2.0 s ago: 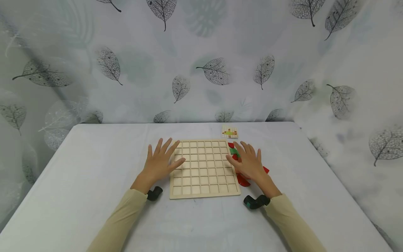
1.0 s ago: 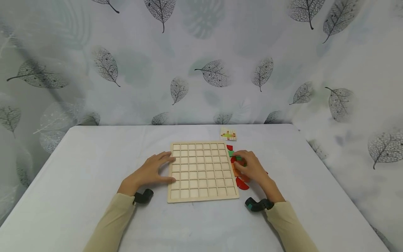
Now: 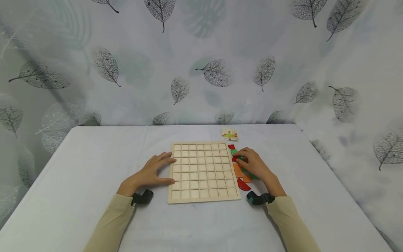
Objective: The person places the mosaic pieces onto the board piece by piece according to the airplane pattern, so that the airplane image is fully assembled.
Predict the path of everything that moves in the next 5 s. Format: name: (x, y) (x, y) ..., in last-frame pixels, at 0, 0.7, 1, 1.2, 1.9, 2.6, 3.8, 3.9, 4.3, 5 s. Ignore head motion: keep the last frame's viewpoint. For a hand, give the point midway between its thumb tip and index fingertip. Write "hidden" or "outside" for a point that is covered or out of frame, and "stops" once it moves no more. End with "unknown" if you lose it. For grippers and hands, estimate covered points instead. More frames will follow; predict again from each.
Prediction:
red quarter-circle tile: (234, 159) (235, 158) (235, 156) (234, 157) (228, 159) (226, 159) stops
right hand: (236, 159) (237, 158) (236, 157) (235, 158) (229, 160) (228, 160) (230, 161) (231, 161) (234, 163) (237, 167)

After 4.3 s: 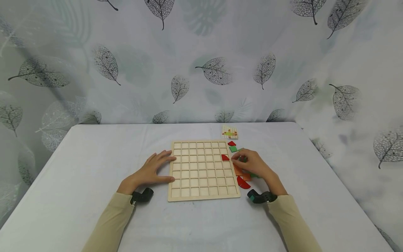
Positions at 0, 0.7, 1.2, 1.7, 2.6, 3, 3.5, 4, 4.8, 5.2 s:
orange square tile: (236, 167) (236, 166) (236, 164) (236, 163) (233, 163) (231, 164) (229, 166) stops

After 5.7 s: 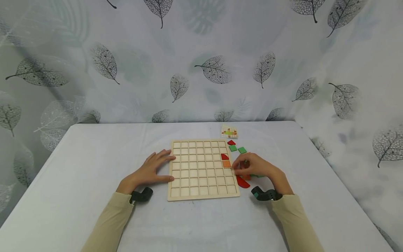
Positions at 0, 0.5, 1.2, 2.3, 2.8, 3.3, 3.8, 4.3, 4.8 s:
red quarter-circle tile: (240, 180) (240, 180) (240, 178) (239, 175) (239, 172) (238, 170) (235, 170) (231, 172) (230, 173)

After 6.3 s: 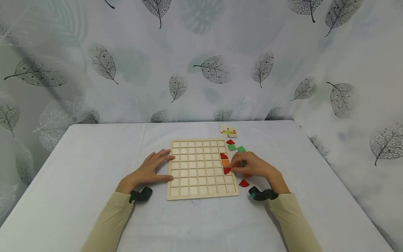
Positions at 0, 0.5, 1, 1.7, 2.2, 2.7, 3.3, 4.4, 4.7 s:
orange square tile: (235, 164) (235, 164) (235, 165) (234, 164) (229, 163) (224, 163) (219, 163) stops
right hand: (233, 170) (236, 167) (237, 166) (237, 165) (231, 166) (226, 167) (222, 166) (223, 164) (227, 163)

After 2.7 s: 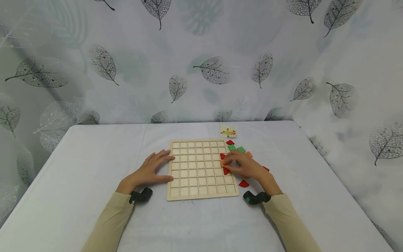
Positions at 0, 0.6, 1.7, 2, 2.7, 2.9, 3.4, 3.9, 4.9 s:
right hand: (226, 167) (222, 166) (223, 165) (227, 163) (236, 157) (239, 156) (243, 156) (247, 155) (247, 154)

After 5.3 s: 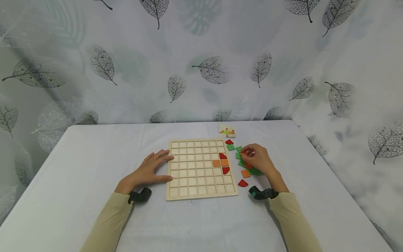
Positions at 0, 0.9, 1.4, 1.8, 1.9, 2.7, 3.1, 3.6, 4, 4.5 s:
orange square tile: (244, 154) (233, 159) (226, 164) (224, 167) (223, 168) (220, 169) (218, 171) stops
right hand: (243, 154) (232, 159) (227, 164) (224, 168) (224, 169) (222, 172) (221, 174) (220, 175) (223, 173) (231, 164)

